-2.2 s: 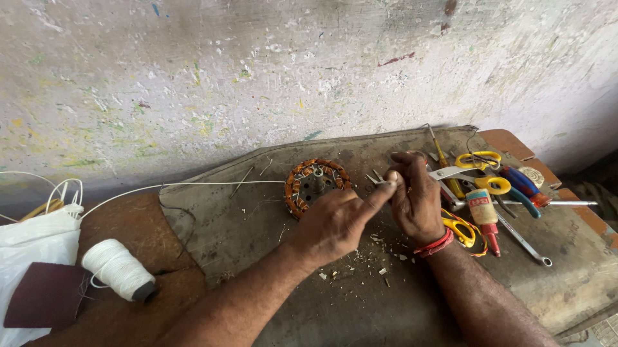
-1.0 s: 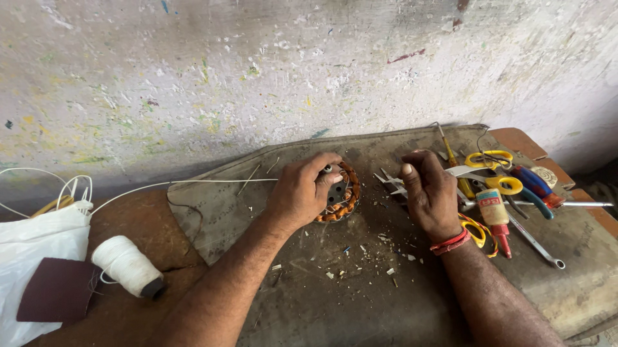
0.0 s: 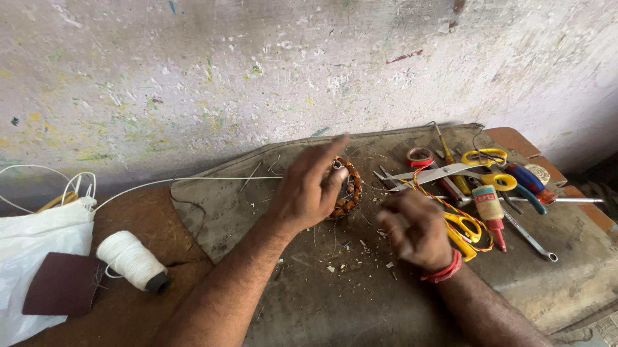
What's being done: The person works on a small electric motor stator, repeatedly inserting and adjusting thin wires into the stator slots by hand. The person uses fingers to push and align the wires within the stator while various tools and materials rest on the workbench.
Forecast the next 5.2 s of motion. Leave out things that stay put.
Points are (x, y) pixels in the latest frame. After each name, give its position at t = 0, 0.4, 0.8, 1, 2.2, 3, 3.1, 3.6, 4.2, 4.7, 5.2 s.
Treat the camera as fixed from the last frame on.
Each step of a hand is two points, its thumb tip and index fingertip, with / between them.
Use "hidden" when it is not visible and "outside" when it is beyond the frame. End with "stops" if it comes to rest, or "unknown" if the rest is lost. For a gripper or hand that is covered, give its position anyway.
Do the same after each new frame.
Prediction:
left hand: (346, 172)/(345, 136) (362, 191)/(358, 183) (353, 220)/(353, 209) (356, 222)/(353, 212) (349, 231)/(354, 229) (351, 233)/(351, 227) (351, 233)/(352, 228) (368, 248)/(364, 244) (371, 251)/(367, 245) (348, 226)/(348, 216) (348, 230)/(349, 224)
right hand: (382, 213)/(385, 208) (450, 180)/(433, 183) (400, 223)/(404, 219) (393, 239)/(400, 233) (393, 199)/(395, 198) (364, 222)/(367, 212) (370, 217)/(372, 209) (408, 185)/(405, 194) (358, 232)/(359, 228) (364, 232)/(365, 230) (370, 242)/(363, 235)

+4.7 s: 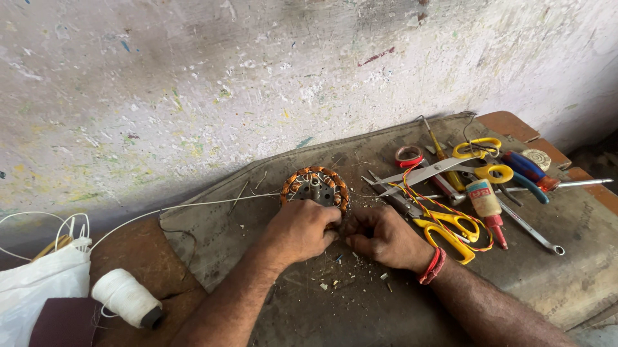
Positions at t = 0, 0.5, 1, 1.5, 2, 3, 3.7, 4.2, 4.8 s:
left hand: (335, 237)/(335, 227) (336, 241)/(337, 235) (330, 243)/(331, 237) (327, 217)/(324, 212) (335, 214)/(332, 210) (336, 225)/(334, 218) (341, 201)/(337, 199) (347, 203)/(346, 201) (331, 215)/(334, 207)
right hand: (351, 242)/(352, 240) (358, 251)/(350, 245) (377, 260)/(376, 258) (347, 241)/(346, 224) (351, 247)/(351, 237) (358, 224)/(351, 210) (347, 228)/(347, 221) (345, 230)/(344, 223) (347, 222)/(346, 218)

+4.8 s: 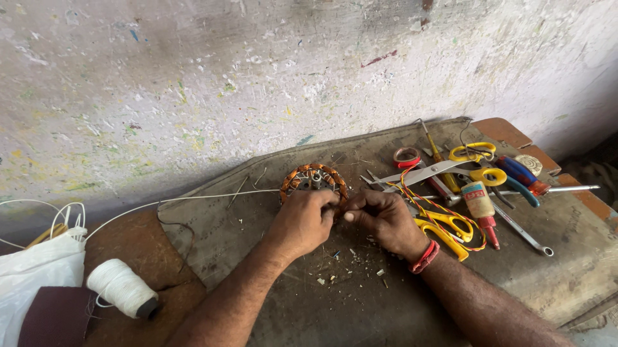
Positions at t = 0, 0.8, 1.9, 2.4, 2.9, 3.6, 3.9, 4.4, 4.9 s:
left hand: (333, 212)/(337, 204) (344, 218)/(348, 193) (339, 214)/(343, 183) (338, 213)/(345, 182) (339, 212)/(346, 183) (345, 213)/(350, 179) (342, 212)/(350, 180) (339, 212)/(351, 179) (345, 214)/(353, 176)
right hand: (348, 219)/(348, 215) (354, 204)/(354, 204) (358, 228)/(344, 208) (355, 225)/(352, 218) (357, 220)/(353, 212) (358, 220)/(354, 211) (357, 218)/(352, 209) (355, 223)/(356, 216) (361, 211)/(360, 204)

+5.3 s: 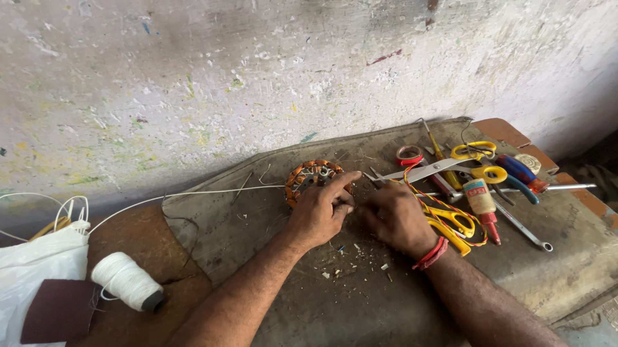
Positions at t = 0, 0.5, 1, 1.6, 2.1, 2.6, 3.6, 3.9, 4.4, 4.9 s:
right hand: (363, 218)/(362, 209) (364, 213)/(363, 206) (366, 210)/(369, 203) (365, 212)/(366, 204) (362, 217)/(364, 210) (363, 218)/(365, 212) (361, 215)/(363, 203) (370, 207)/(366, 199) (366, 206)/(368, 198) (355, 218)/(356, 178)

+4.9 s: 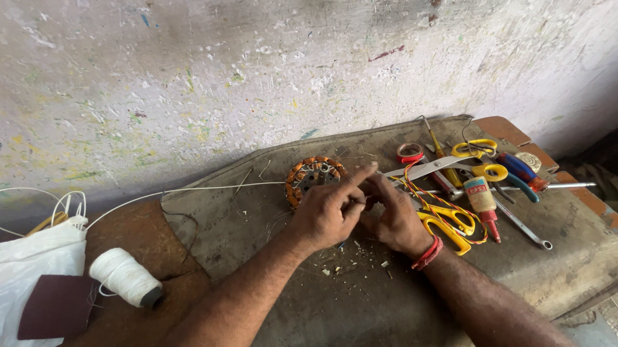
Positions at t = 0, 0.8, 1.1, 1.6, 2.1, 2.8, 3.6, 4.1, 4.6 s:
left hand: (362, 206)/(371, 163) (348, 208)/(362, 163) (347, 208)/(359, 164) (347, 205)/(355, 159) (347, 205)/(355, 158) (346, 206)/(354, 159) (349, 206)/(356, 163) (350, 206)/(371, 170) (383, 214)/(394, 179)
right hand: (357, 216)/(357, 175) (361, 206)/(364, 192) (365, 204)/(367, 189) (366, 200)/(369, 189) (366, 206)/(365, 181) (365, 204)/(364, 194) (377, 188)/(383, 179) (418, 170)/(431, 159) (417, 169)/(430, 159)

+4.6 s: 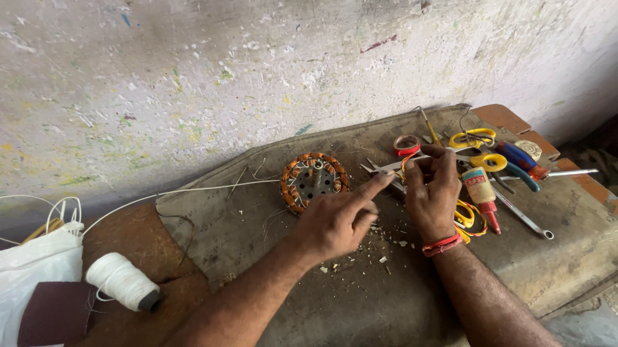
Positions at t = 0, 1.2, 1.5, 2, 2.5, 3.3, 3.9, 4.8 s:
left hand: (376, 208)/(384, 172) (327, 172)/(321, 154) (329, 175)/(321, 151) (344, 207)/(340, 201) (333, 212)/(334, 208) (344, 223)/(342, 213) (366, 259)/(366, 259) (329, 214)/(348, 204)
right hand: (410, 161)/(423, 149) (356, 216)/(369, 215) (339, 230)/(356, 219) (347, 225)/(350, 217) (353, 227)/(352, 219) (363, 218)/(366, 214) stops

